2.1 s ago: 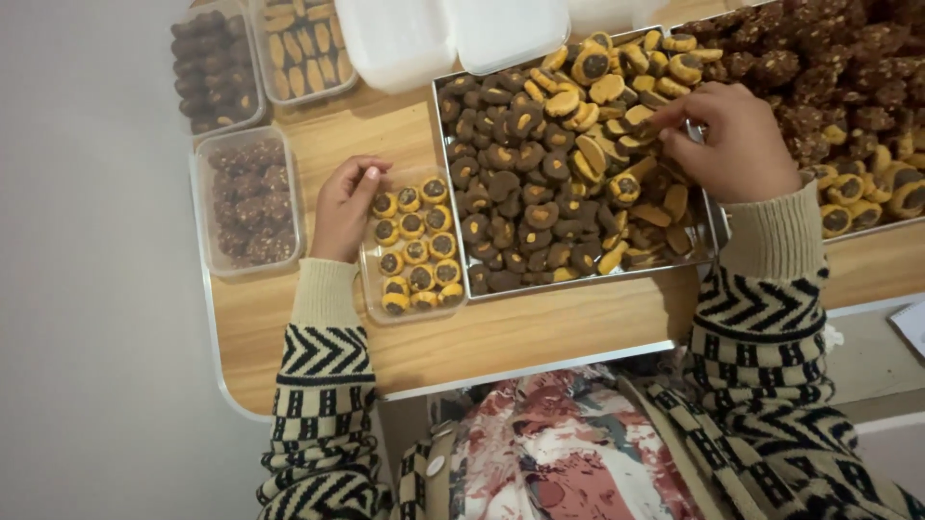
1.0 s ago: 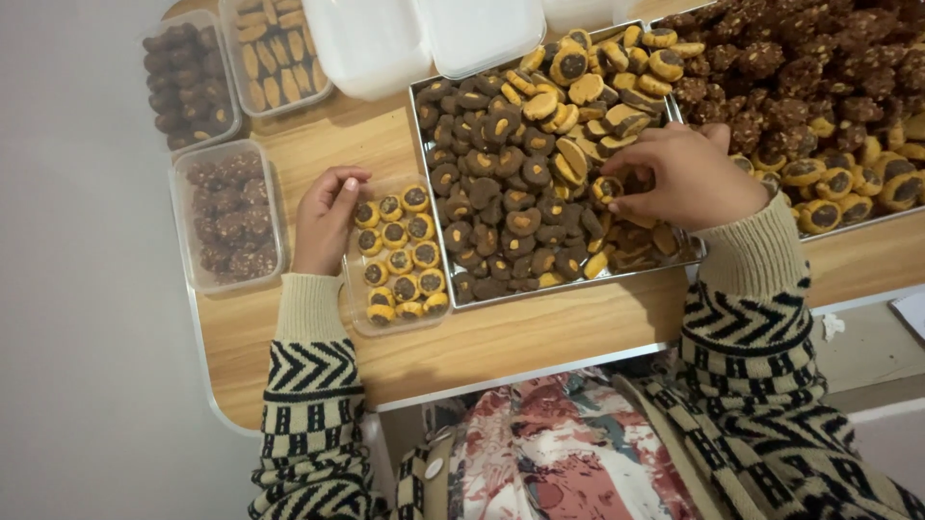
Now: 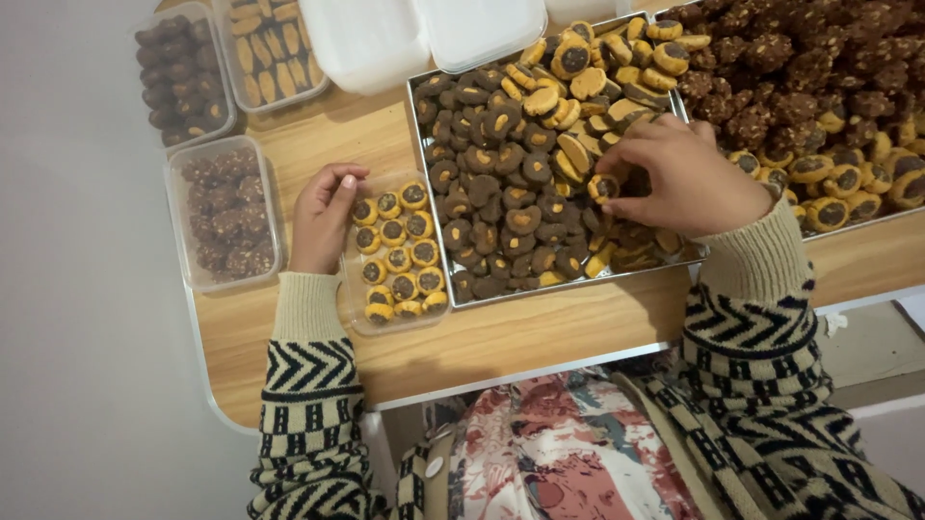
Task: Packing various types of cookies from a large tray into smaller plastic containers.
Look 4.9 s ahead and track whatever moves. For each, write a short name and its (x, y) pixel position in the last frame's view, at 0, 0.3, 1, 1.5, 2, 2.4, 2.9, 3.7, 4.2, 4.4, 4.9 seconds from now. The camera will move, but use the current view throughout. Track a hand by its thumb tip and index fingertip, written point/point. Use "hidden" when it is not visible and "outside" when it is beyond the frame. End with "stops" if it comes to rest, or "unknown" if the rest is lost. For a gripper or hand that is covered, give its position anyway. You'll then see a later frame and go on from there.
round yellow cookie with chocolate center: (603, 188) (585, 189) (586, 165) (590, 151) (591, 146) (588, 139) (412, 269) (384, 285) (384, 292) stops
right hand: (604, 210)/(600, 179) (592, 211)/(578, 170) (589, 188)/(584, 151) (586, 174)/(591, 138) (586, 170)/(599, 129) (578, 160)/(601, 117) (424, 278)/(394, 256) (401, 286)/(377, 271) (398, 287)/(380, 279) stops

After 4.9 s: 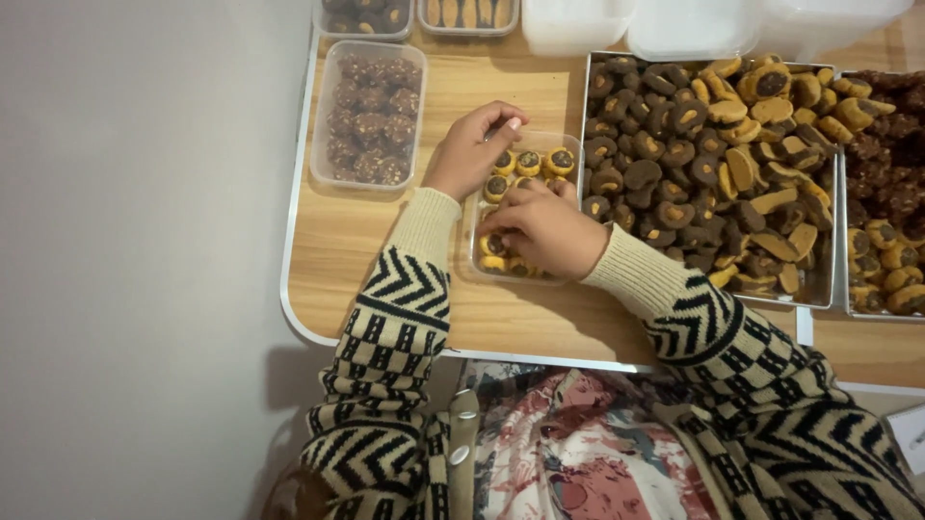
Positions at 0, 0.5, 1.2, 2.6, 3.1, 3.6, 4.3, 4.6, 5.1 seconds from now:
left hand: (518, 124)/(530, 120) (517, 124)/(530, 119) (517, 116)/(527, 111) (510, 121)/(523, 119) (512, 120)/(525, 118) (512, 122)/(528, 117) (498, 122)/(508, 125) stops
right hand: (507, 243)/(486, 233) (501, 245)/(489, 231) (578, 161)/(568, 139) (845, 133)/(862, 92) (823, 136)/(832, 102) (812, 133)/(840, 106) (803, 125)/(814, 95) (810, 124)/(831, 84) (793, 130)/(813, 95)

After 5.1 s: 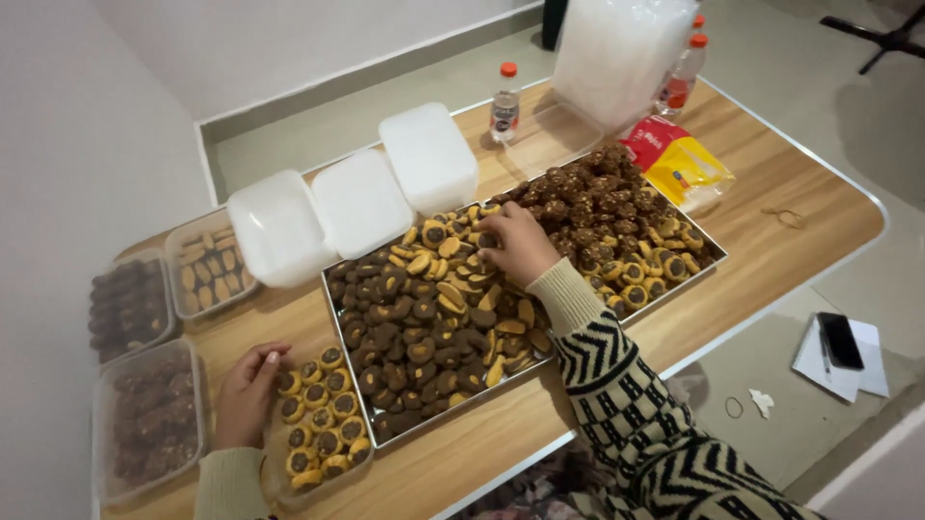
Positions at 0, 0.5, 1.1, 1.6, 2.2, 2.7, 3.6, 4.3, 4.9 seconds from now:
right hand: (479, 252)/(476, 228) (483, 250)/(479, 234) (512, 227)/(488, 220) (512, 229)/(486, 220) (501, 234)/(483, 208) (490, 239)/(479, 222) (487, 236)/(479, 225) (478, 233)/(468, 225) (467, 250)/(460, 234)

